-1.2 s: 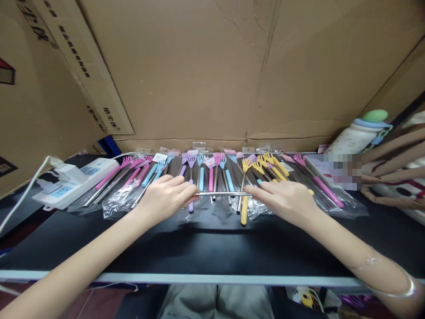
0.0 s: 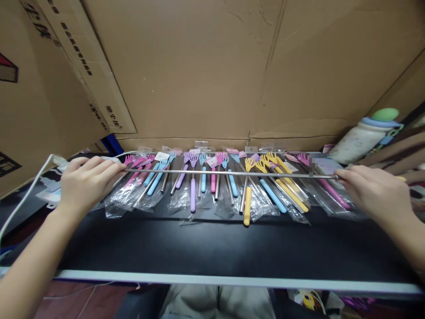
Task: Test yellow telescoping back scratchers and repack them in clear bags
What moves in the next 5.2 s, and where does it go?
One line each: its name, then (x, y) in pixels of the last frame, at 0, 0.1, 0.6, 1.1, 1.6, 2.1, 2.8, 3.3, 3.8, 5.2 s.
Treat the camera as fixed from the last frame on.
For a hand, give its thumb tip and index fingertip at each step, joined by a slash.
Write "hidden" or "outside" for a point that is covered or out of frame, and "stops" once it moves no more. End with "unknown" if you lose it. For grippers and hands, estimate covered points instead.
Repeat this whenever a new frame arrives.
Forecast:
yellow telescoping back scratcher: (229, 174) (230, 175) (228, 187) (229, 207) (229, 199) (231, 201) (230, 193) stops
left hand: (125, 168)/(121, 168) (125, 167)/(122, 167) (174, 182)/(170, 184) (216, 204)/(207, 207) (213, 198)/(205, 196) (214, 199)/(205, 199) (206, 192)/(204, 183) (203, 197)/(200, 192) (208, 197)/(208, 195) (113, 180)/(110, 186)
right hand: (334, 179)/(335, 175) (337, 180)/(336, 177) (283, 190)/(279, 188) (242, 205)/(242, 208) (249, 201)/(253, 201) (248, 203)/(251, 201) (247, 198)/(248, 200) (254, 198)/(253, 198) (241, 198)/(240, 197) (344, 196)/(344, 192)

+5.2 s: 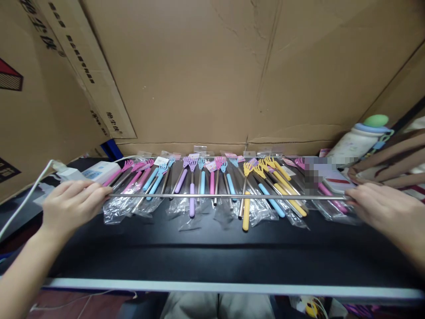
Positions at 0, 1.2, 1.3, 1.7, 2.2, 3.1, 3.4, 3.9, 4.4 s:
yellow telescoping back scratcher: (229, 197) (231, 204) (232, 212) (227, 211) (229, 199) (230, 201) (229, 194) (224, 197) (226, 200)
left hand: (112, 183)/(110, 189) (187, 196)/(186, 204) (200, 205)/(195, 211) (215, 207)/(209, 217) (207, 199)/(197, 195) (207, 198)/(204, 192) (198, 189)/(197, 174) (198, 183)/(199, 173) (200, 188)/(203, 182)
right hand: (340, 197)/(340, 193) (259, 205)/(261, 209) (255, 208)/(255, 213) (232, 209)/(237, 217) (251, 201)/(255, 201) (249, 205)/(248, 202) (249, 201)/(248, 201) (243, 207)/(239, 212) (242, 208)/(244, 217)

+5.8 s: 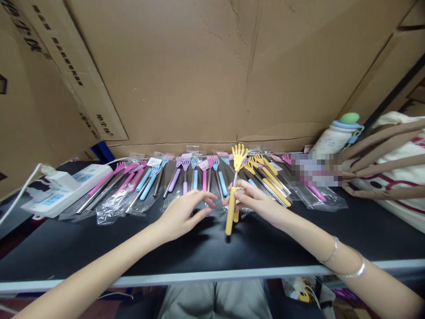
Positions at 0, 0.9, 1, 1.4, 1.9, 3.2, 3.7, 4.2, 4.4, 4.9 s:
yellow telescoping back scratcher: (234, 191) (209, 193) (209, 192) (209, 192) (211, 199) (280, 173) (278, 180) (262, 187) (251, 186) (228, 187)
bunch of bagged colorful back scratchers: (205, 180) (205, 180) (205, 180) (205, 180) (205, 180) (205, 180) (204, 179) (196, 179) (188, 179) (170, 180)
yellow telescoping back scratcher: (237, 198) (237, 198) (237, 198) (237, 198) (237, 198) (237, 198) (233, 191) (220, 189) (212, 189) (194, 190)
left hand: (210, 210)/(216, 201) (217, 210)/(216, 203) (218, 209)/(216, 200) (219, 210)/(216, 201) (218, 214)/(213, 190) (245, 204)/(255, 196) (235, 214)/(240, 200) (222, 211)/(227, 198) (213, 209)/(219, 196) (194, 206)/(200, 193)
right hand: (233, 193)/(230, 192) (281, 157)/(283, 152) (283, 166)/(286, 163) (279, 175)/(284, 169) (281, 167)/(290, 160) (270, 159)/(274, 171) (272, 170)/(275, 180) (248, 175)/(250, 185) (238, 175)/(239, 185) (213, 175)/(216, 185)

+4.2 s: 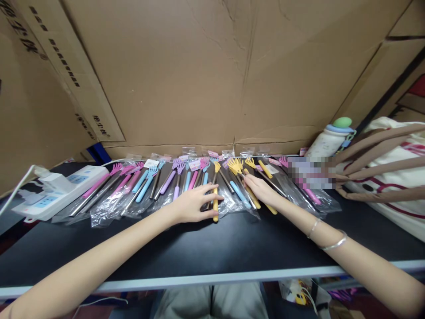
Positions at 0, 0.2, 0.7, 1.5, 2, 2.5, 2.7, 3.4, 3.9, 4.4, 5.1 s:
yellow telescoping back scratcher: (258, 189) (247, 188) (224, 189) (252, 165) (252, 179) (259, 165) (280, 155) (285, 161) (269, 170) (229, 206) (226, 215)
bunch of bagged colorful back scratchers: (193, 181) (184, 181) (166, 182) (156, 186) (153, 183) (152, 184) (151, 185) stops
yellow telescoping back scratcher: (216, 191) (208, 191) (190, 192) (186, 178) (182, 177) (177, 199) (178, 200) (178, 197) (179, 195) stops
left hand: (217, 214)/(223, 200) (209, 211)/(215, 198) (190, 208)/(197, 195) (214, 217)/(219, 203) (200, 210)/(202, 199) (214, 193)/(215, 186) (218, 191)/(222, 181) (203, 186)/(203, 176) (224, 189)/(227, 179) (228, 218)/(237, 211) (223, 217)/(232, 216)
right hand: (245, 177)/(246, 187) (234, 177)/(235, 187) (210, 177)/(212, 187) (244, 156)/(246, 166) (242, 171)/(246, 181) (254, 155)/(252, 166) (275, 144)/(273, 153) (276, 149)/(273, 157) (261, 160)/(259, 157) (222, 193)/(223, 194) (225, 200)/(228, 202)

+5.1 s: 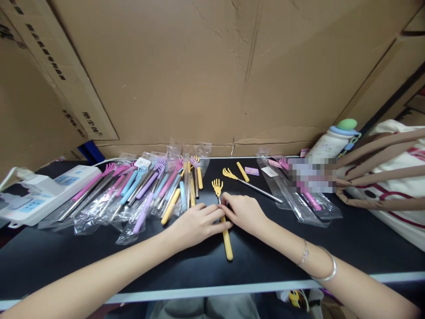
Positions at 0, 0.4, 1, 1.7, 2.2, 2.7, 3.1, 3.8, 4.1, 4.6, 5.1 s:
yellow telescoping back scratcher: (223, 220) (223, 217) (221, 212) stops
yellow scratcher claw on metal rod: (251, 186) (251, 186) (251, 186) (248, 182) (258, 173) (293, 170) (298, 174) (294, 177) (294, 180) (293, 176) (270, 165)
short yellow handle grip: (242, 172) (242, 172) (242, 172) (241, 168) (246, 162) (277, 152) (280, 154) (277, 161) (275, 162) (275, 159) (249, 151)
clear plastic bag with white label: (276, 183) (276, 183) (276, 183) (276, 183) (276, 183) (276, 183) (276, 183) (272, 184) (272, 181) (221, 147) (150, 161)
left hand: (220, 224)/(229, 222) (218, 223)/(230, 220) (215, 217)/(225, 215) (214, 218)/(227, 217) (213, 218)/(227, 214) (245, 176)/(254, 172) (254, 174)/(262, 172) (261, 176)/(263, 178) (262, 174)/(261, 178) (209, 147)/(208, 155) (143, 170)/(153, 173)
right hand: (222, 205)/(225, 206) (226, 206)/(226, 206) (264, 171)/(263, 172) (244, 180)/(244, 177) (251, 167)/(250, 163) (279, 157)/(278, 158) (282, 160)/(281, 160) (280, 166)/(278, 162) (278, 167)/(276, 164) (279, 165)/(278, 161) (258, 160)/(258, 158)

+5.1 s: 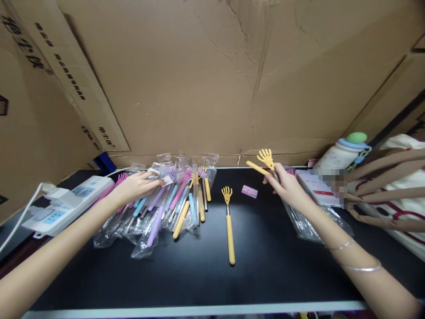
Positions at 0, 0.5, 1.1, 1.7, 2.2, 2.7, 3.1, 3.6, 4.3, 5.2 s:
yellow telescoping back scratcher: (229, 225) (229, 225) (229, 225) (229, 225) (229, 225) (230, 228) (226, 225) (225, 216) (236, 216) (227, 214)
yellow scratcher claw on metal rod: (278, 182) (184, 175) (177, 180) (173, 196) stops
short yellow handle grip: (258, 168) (164, 169) (155, 184) (159, 203) stops
clear plastic bag with white label: (161, 175) (153, 178) (163, 192) stops
small pink label card: (250, 191) (250, 191) (250, 191) (247, 188) (244, 186) (181, 176) hidden hidden hidden hidden
empty clear plastic bag: (299, 220) (299, 220) (299, 220) (299, 220) (299, 220) (299, 220) (298, 219) (284, 212) (280, 200) (280, 200)
left hand: (153, 184)/(163, 186) (167, 176)/(169, 176) (162, 183)/(155, 192) (162, 188)/(154, 192) (192, 205)/(190, 208) (223, 237)/(230, 231) (227, 239)/(221, 235) (221, 228)/(225, 225) (214, 205)/(224, 196) (217, 213)/(210, 215)
right hand: (266, 175)/(265, 173) (175, 170)/(176, 172) (169, 176)/(168, 176) (224, 174)/(219, 172) (249, 184)/(249, 188) (187, 182)/(179, 175) (265, 187)/(265, 189) (256, 194)/(257, 196) (223, 201)/(222, 216) (228, 217)/(232, 215)

